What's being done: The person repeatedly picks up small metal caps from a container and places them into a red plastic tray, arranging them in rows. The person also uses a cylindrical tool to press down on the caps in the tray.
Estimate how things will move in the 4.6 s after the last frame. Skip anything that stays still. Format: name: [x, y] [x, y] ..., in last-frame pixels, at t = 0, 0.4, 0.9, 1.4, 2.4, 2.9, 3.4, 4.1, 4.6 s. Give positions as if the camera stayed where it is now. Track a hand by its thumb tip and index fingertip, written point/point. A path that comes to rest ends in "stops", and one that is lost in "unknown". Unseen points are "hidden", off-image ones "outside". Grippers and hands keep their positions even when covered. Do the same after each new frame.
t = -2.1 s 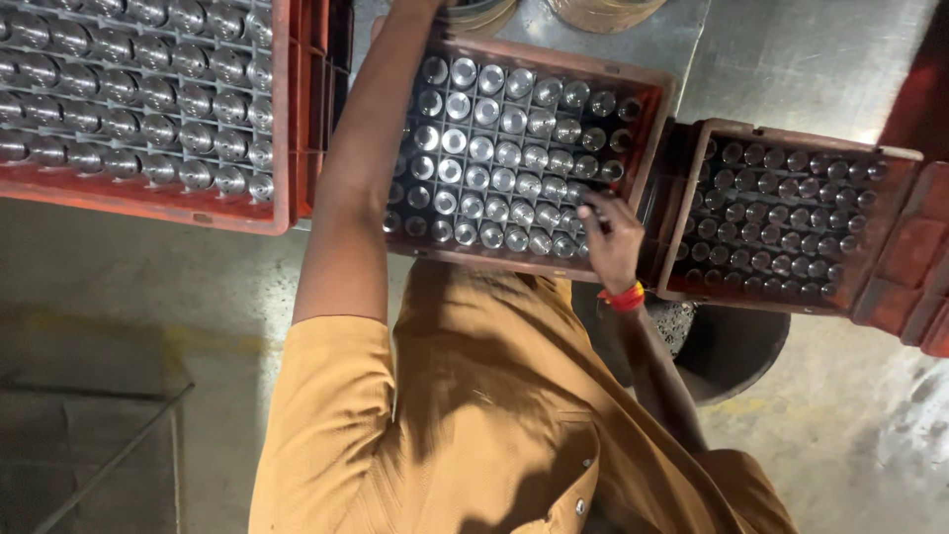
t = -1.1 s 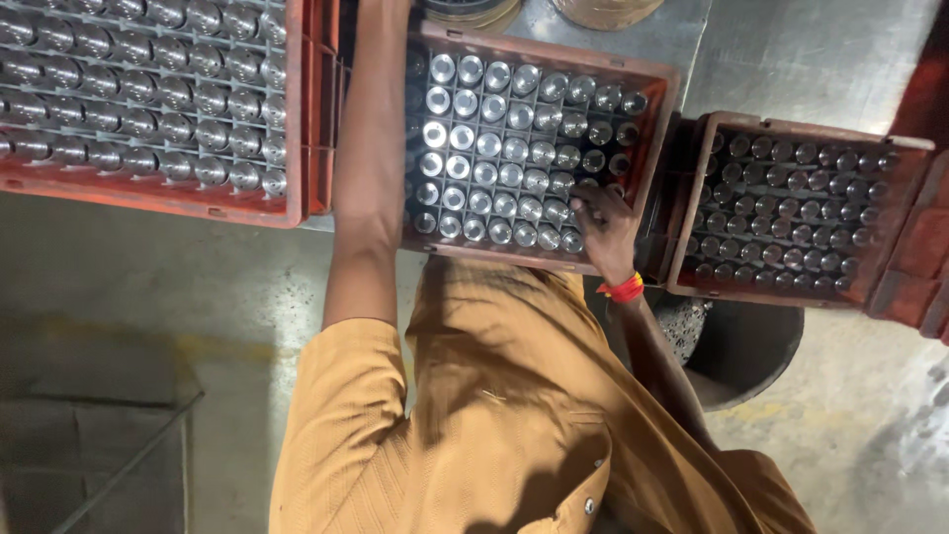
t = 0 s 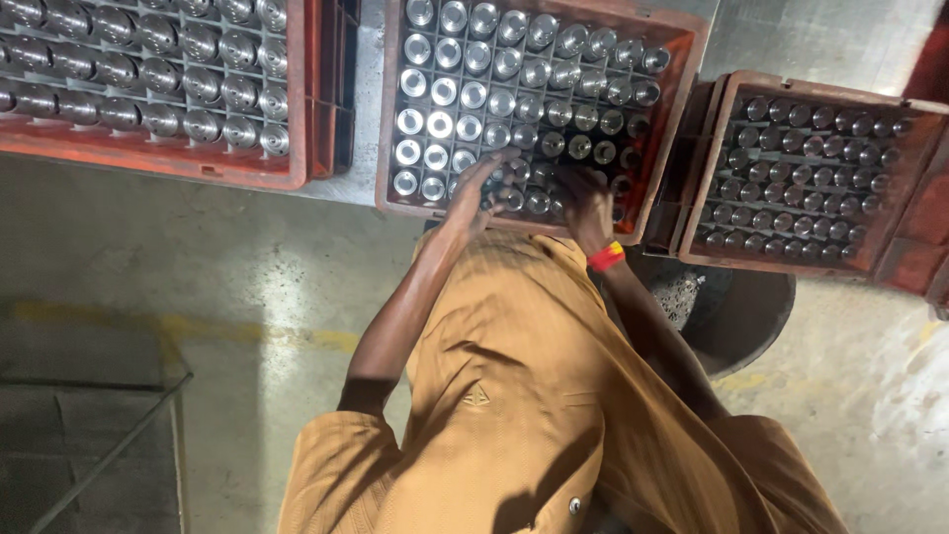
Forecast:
handful of small dark caps: [500, 181] [504, 177] [524, 185] [509, 175] [505, 169] [516, 149] [497, 168] [516, 160] [521, 158]
left hand: [495, 158]/[511, 158] [500, 153]/[519, 154] [534, 170]/[540, 158] [505, 150]/[521, 145] [498, 145]/[516, 140] [525, 145]/[530, 123] [493, 140]/[501, 136] [514, 134]/[527, 135] [523, 140]/[530, 123]
right hand: [559, 186]/[557, 173] [547, 179]/[543, 168] [547, 175]/[542, 167] [551, 165]/[551, 147] [561, 120]/[565, 114] [543, 145]/[541, 129] [550, 59]/[557, 58] [603, 86]/[609, 72] [583, 118]/[590, 96]

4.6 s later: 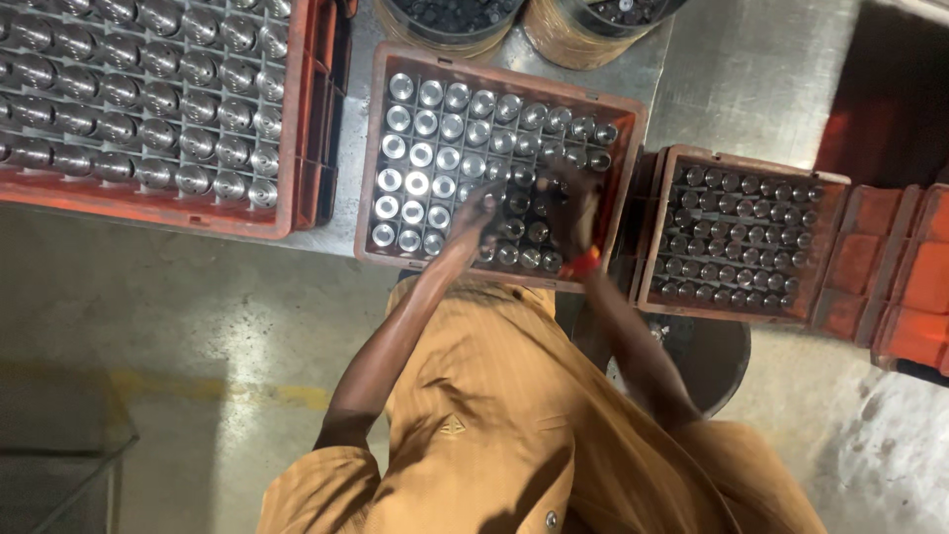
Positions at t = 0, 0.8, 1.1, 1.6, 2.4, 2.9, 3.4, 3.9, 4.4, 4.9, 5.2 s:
handful of small dark caps: [491, 217] [485, 230] [498, 232] [475, 237] [481, 242] [509, 244] [470, 245] [458, 241] [513, 253] [555, 110] outside
left hand: [492, 201]/[498, 186] [483, 209]/[500, 204] [508, 225]/[507, 212] [481, 209]/[494, 213] [485, 218]/[491, 219] [513, 247]/[514, 221] [471, 221]/[478, 216] [465, 214]/[475, 213] [506, 232]/[513, 225] [320, 176]/[283, 159] [324, 168]/[264, 148]
right hand: [545, 183]/[550, 165] [553, 198]/[552, 180] [509, 240]/[512, 226] [539, 209]/[536, 201] [540, 243]/[535, 232] [520, 256]/[521, 239] [531, 270]/[531, 253] [511, 275]/[512, 265] [540, 232]/[513, 232] [541, 112]/[551, 101] outside

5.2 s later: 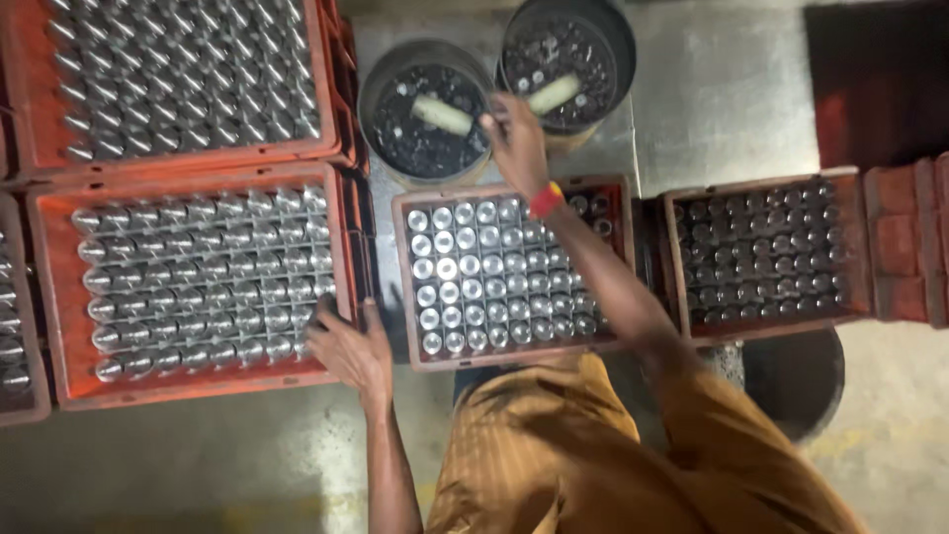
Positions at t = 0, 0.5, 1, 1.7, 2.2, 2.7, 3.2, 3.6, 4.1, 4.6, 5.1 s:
pale cylindrical pressing tool: [442, 114] [430, 109] [571, 188] [640, 309] [647, 284] [634, 244] [608, 214] [622, 174] [565, 195] [622, 202] [596, 235]
left hand: [371, 301]/[322, 299] [362, 302]/[334, 295] [355, 276]/[331, 289] [319, 270]/[304, 279] [321, 274]/[303, 274] [323, 276]/[307, 278] [326, 280]/[309, 280] [329, 278]/[312, 282] [337, 279]/[317, 279] [336, 275]/[320, 278] [334, 272]/[318, 277]
right hand: [477, 116]/[485, 91] [434, 113]/[418, 72] [585, 178]/[565, 153] [631, 312]/[651, 282] [632, 300]/[650, 283] [626, 247]/[641, 225] [612, 206]/[626, 180] [613, 176]/[631, 147] [566, 189]/[577, 162] [608, 201]/[624, 183] [586, 237]/[590, 221]

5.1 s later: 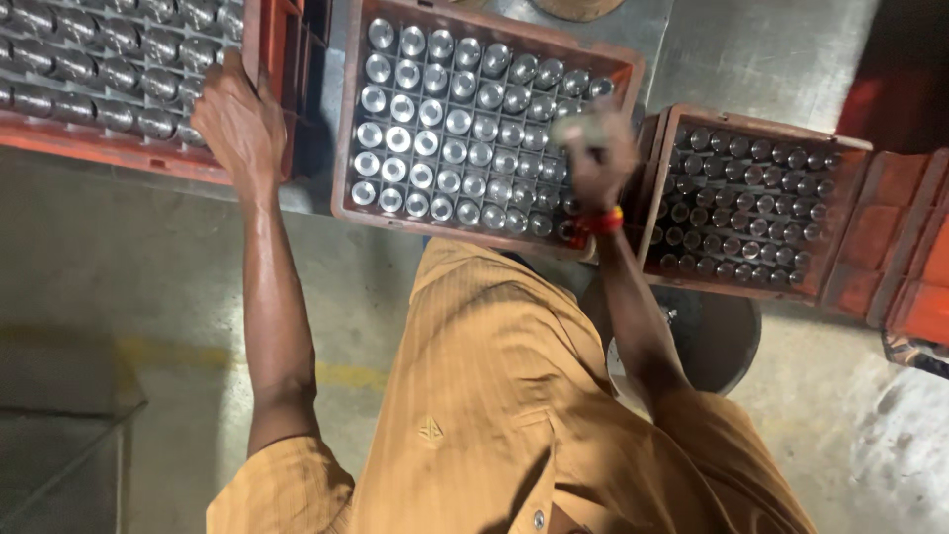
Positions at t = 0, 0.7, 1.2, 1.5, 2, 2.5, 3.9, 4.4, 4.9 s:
pale cylindrical pressing tool: [584, 131] [574, 173] [577, 204] [529, 226] [543, 211] [531, 176] [549, 141] [538, 132] [554, 90]
left hand: [260, 68]/[238, 68] [261, 65]/[240, 60] [258, 65]/[239, 59] [260, 61]/[240, 54] [261, 63]/[247, 60] [272, 65]/[253, 55] [284, 75]/[267, 68] [280, 72]/[262, 68] [278, 76]/[261, 73]
right hand: [572, 130]/[583, 109] [575, 171]/[603, 147] [565, 200]/[580, 191] [526, 229]/[535, 214] [528, 223]/[540, 207] [514, 186]/[530, 169] [538, 142]/[559, 115] [537, 114]/[559, 89] [550, 80]/[560, 60]

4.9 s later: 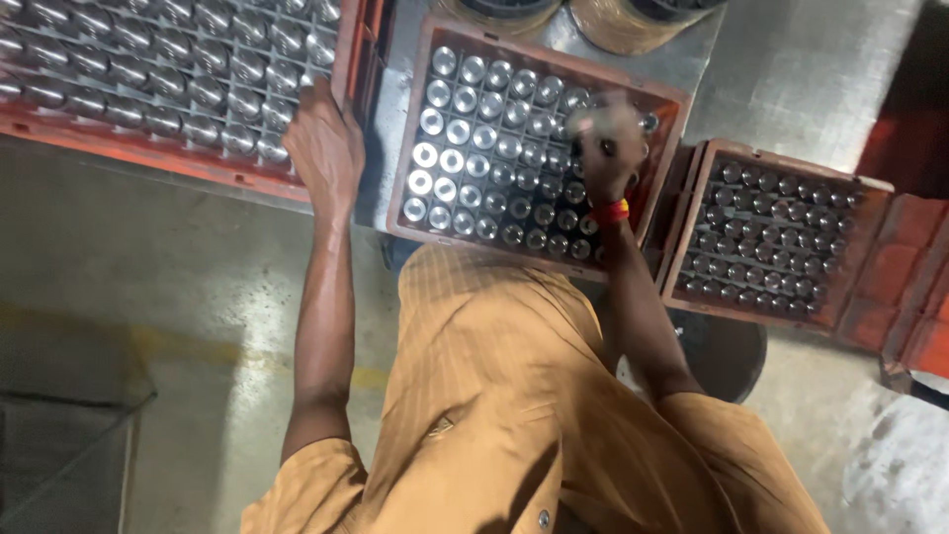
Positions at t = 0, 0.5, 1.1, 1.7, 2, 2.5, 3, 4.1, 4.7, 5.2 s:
pale cylindrical pressing tool: [599, 123] [623, 78] [557, 56] [566, 94] [533, 129] [545, 147] [538, 174] [520, 228] [482, 176] [448, 210]
left hand: [342, 98]/[327, 95] [345, 106]/[330, 98] [354, 107]/[340, 103] [362, 108]/[347, 97] [365, 110]/[349, 95] [370, 105]/[354, 91] [376, 102]/[358, 91] [374, 94]/[363, 85] [392, 94]/[374, 85] [396, 95]/[381, 85]
right hand: [594, 113]/[608, 97] [604, 74]/[630, 50] [538, 60]/[557, 30] [549, 96]/[571, 74] [527, 127]/[544, 106] [530, 148]/[548, 127] [527, 176]/[549, 153] [508, 233]/[523, 222] [471, 182]/[486, 154] [445, 212]/[449, 195]

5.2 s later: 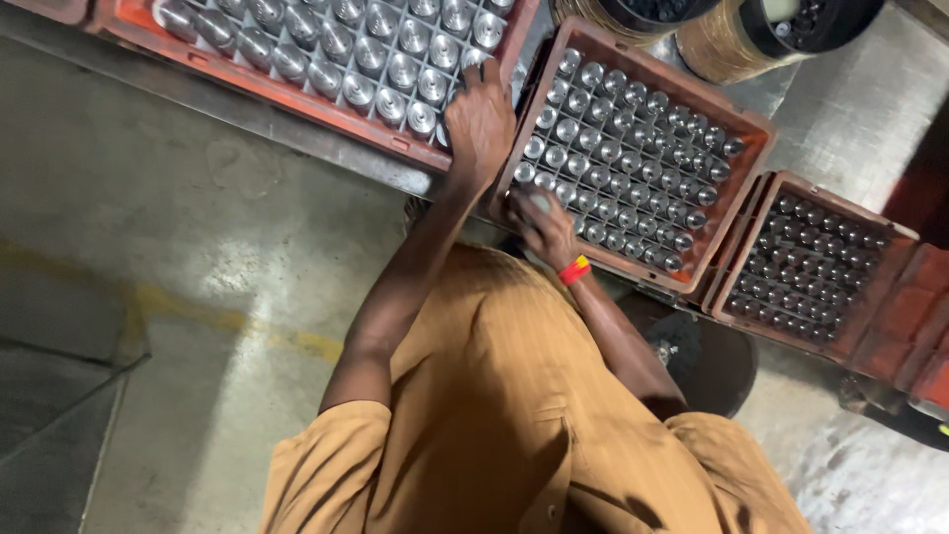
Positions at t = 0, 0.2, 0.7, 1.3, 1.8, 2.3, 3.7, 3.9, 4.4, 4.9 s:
pale cylindrical pressing tool: [531, 203] [571, 182] [595, 146] [615, 121] [616, 84] [594, 55] [612, 156] [606, 216] [721, 244] [709, 186]
left hand: [502, 87]/[490, 76] [496, 82]/[487, 76] [501, 92]/[488, 78] [498, 98]/[482, 83] [497, 99]/[484, 87] [489, 97]/[480, 88] [476, 95]/[466, 79] [470, 90]/[455, 70] [456, 76]/[439, 76] [441, 67]/[424, 64]
right hand: [526, 205]/[536, 190] [559, 186]/[576, 168] [571, 152]/[596, 128] [594, 124]/[625, 100] [599, 87]/[628, 59] [589, 45]/[607, 20] [601, 156]/[626, 133] [601, 215]/[619, 198] [706, 250]/[751, 243] [699, 186]/[727, 172]

